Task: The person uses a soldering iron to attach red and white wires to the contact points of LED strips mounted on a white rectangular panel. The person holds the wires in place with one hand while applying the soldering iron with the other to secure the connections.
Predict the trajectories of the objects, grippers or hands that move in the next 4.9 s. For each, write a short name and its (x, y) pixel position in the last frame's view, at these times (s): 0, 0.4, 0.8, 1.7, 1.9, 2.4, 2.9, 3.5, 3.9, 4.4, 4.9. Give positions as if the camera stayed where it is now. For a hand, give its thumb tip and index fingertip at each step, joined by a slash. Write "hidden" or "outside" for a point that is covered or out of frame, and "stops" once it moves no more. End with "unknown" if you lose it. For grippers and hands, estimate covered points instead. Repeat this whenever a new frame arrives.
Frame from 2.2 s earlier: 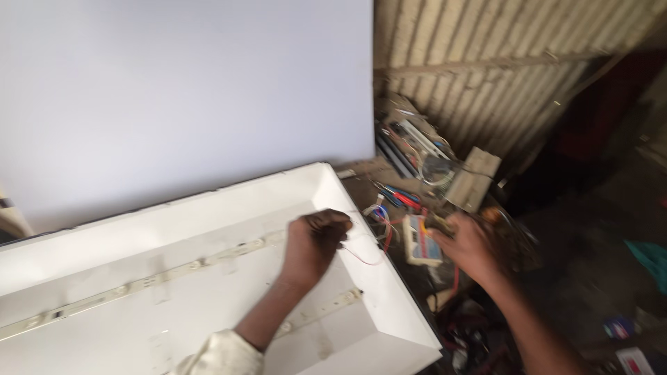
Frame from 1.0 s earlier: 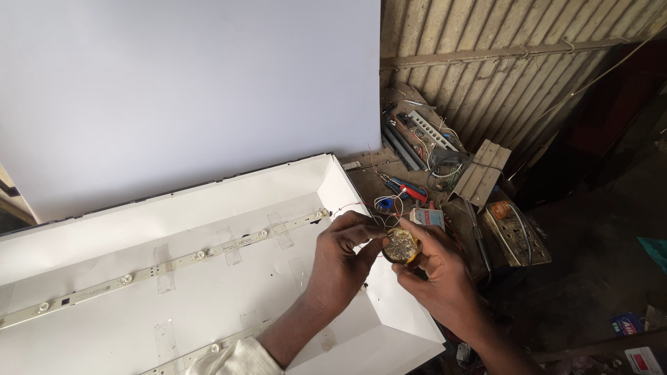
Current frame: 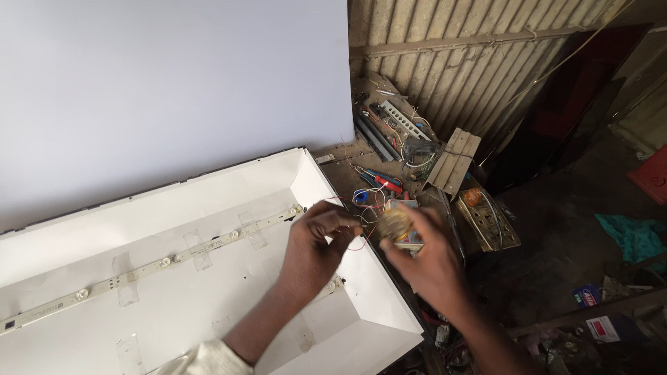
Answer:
round yellow flux tin: (393, 225) (407, 232) stops
soldering iron: (450, 217) (450, 217) (463, 227) (476, 268) (466, 268) (456, 268) (454, 270) stops
thin red and white wires: (363, 221) (351, 223) (347, 227) (364, 220) (362, 220) (371, 216) stops
left hand: (356, 233)/(359, 226) (326, 213)/(327, 213) (316, 213)/(322, 216) (346, 229)/(348, 227) (356, 233)/(360, 230) (370, 242)/(375, 240) (372, 242)/(375, 241) (375, 246)/(379, 243) (376, 251)/(378, 246) stops
right hand: (387, 247)/(399, 207) (458, 239)/(480, 226) (467, 248)/(482, 235) (508, 275)/(488, 266) (499, 273)/(479, 265) (487, 271)/(471, 261) (483, 272)/(466, 261) (481, 274)/(464, 263) stops

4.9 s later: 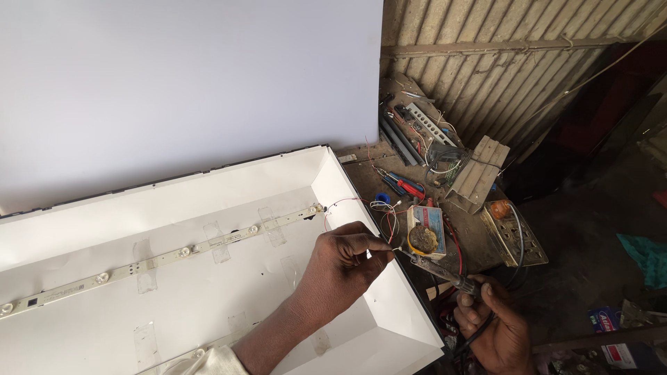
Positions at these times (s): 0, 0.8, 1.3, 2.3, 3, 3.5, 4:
round yellow flux tin: (422, 241) (422, 241) (422, 241) (390, 264) (381, 274) (378, 275) (432, 240)
soldering iron: (466, 285) (508, 264) (483, 244) (473, 237) stops
thin red and white wires: (384, 221) (390, 230) (389, 230) (365, 227) (364, 225) (368, 225) (369, 229)
left hand: (388, 258)/(393, 255) (376, 251)/(378, 247) (376, 254)/(378, 250) (371, 271)/(371, 262) (366, 268)/(365, 262) (363, 268)/(364, 259) (356, 258)/(356, 256)
right hand: (491, 288)/(472, 277) (518, 279)/(525, 268) (466, 254)/(486, 241) (382, 290)/(398, 238) (372, 297)/(388, 246) (368, 298)/(382, 247) (420, 253)/(444, 228)

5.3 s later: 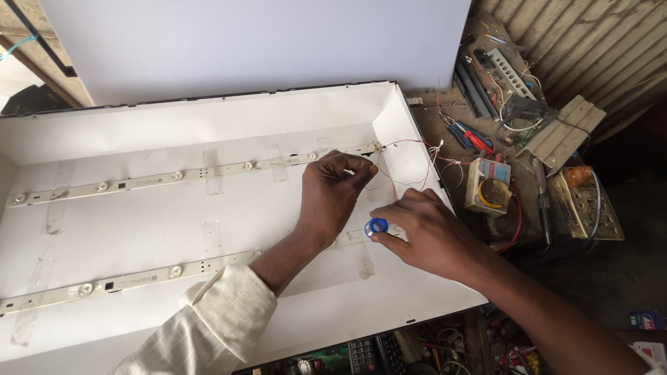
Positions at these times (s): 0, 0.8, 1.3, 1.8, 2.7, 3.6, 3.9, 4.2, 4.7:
soldering iron: (543, 200) hidden hidden (513, 276) (501, 278) (531, 252) stops
thin red and white wires: (415, 170) (423, 180) (408, 169) (409, 173) (414, 175) (428, 162) (432, 170) stops
left hand: (372, 169)/(372, 172) (400, 190)/(402, 184) (381, 185)/(382, 179) (380, 184)/(380, 185) (384, 189)/(384, 189) (414, 213)/(420, 208) (421, 222)/(428, 220) (422, 227)/(431, 224) (420, 231)/(430, 227)
right hand: (375, 239)/(375, 219) (476, 207)/(493, 200) (491, 217)/(498, 208) (553, 287)/(547, 280) (533, 280)/(528, 278) (578, 267)/(567, 257) (578, 261)/(565, 252) (573, 258)/(560, 253) (569, 256)/(557, 252)

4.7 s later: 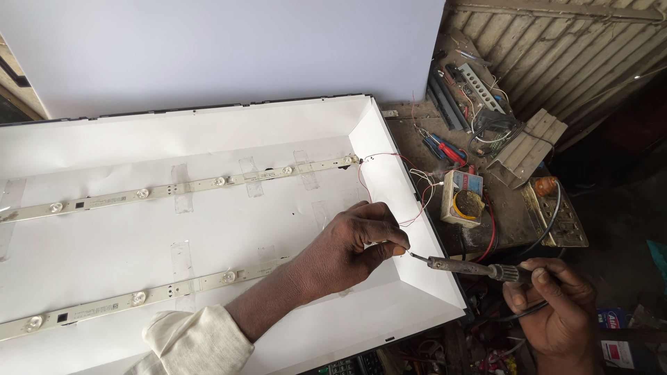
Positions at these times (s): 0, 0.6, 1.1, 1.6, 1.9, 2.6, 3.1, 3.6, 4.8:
soldering iron: (503, 273) (502, 275) (501, 279) (499, 279) (498, 279) (497, 279) (531, 276) (587, 255) (504, 196)
left hand: (400, 255)/(409, 251) (399, 258)/(403, 253) (397, 255)/(403, 250) (393, 252)/(398, 245) (394, 251)/(398, 244) (396, 250)/(398, 246) (391, 239)/(396, 235) (387, 177)/(390, 173) (382, 198)/(386, 195)
right hand: (542, 274)/(531, 270) (542, 279)/(530, 275) (539, 290)/(538, 284) (537, 293)/(538, 287) (536, 294)/(534, 286) (535, 294)/(534, 285) (571, 300)/(571, 297) (609, 274)/(612, 268) (460, 214)/(494, 188)

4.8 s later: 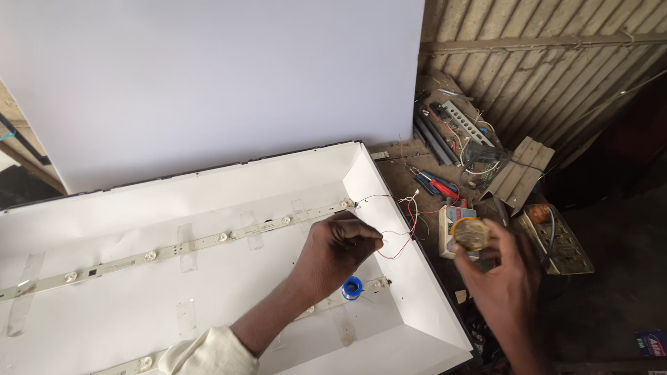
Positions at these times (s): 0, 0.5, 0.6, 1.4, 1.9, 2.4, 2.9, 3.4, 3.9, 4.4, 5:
round yellow flux tin: (470, 235) (408, 259) (406, 263) (394, 270) (464, 237) (453, 232) stops
thin red and white wires: (398, 227) (400, 221) (399, 222) (394, 221) (386, 225) (376, 216) (393, 182) (372, 197) (385, 204) (378, 206) (379, 207)
left hand: (375, 245)/(379, 242) (390, 259)/(397, 248) (389, 261)/(395, 250) (379, 265)/(388, 251) (350, 203)/(349, 203) (349, 186)/(350, 184) (385, 143)/(391, 138) (343, 172)/(346, 172) (354, 188)/(360, 188) (345, 195)/(350, 193) (345, 188)/(348, 188)
right hand: (459, 249)/(488, 219) (402, 282)/(417, 234) (399, 286)/(415, 237) (388, 291)/(401, 244) (452, 249)/(476, 224) (479, 249)/(507, 231) (559, 269)/(581, 266) (547, 275)/(569, 272) (551, 282)/(586, 277) (547, 281)/(582, 277) (545, 279)/(580, 276)

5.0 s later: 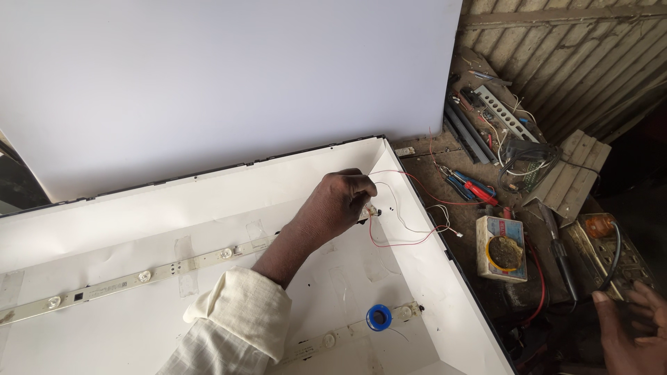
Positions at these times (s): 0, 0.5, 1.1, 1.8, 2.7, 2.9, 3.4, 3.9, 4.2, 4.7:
soldering iron: (559, 250) (559, 250) (562, 253) (636, 266) (477, 198) (445, 194) (431, 196) (427, 196) (424, 200) (418, 198)
right hand: (596, 298)/(640, 296) (588, 301)/(631, 292) (566, 299)/(592, 286) (612, 292)/(628, 285) (507, 200)/(516, 183) (472, 199)/(479, 181) (448, 200)/(459, 185) (444, 201)/(454, 188) (439, 211)/(445, 189) (429, 214)/(432, 191)

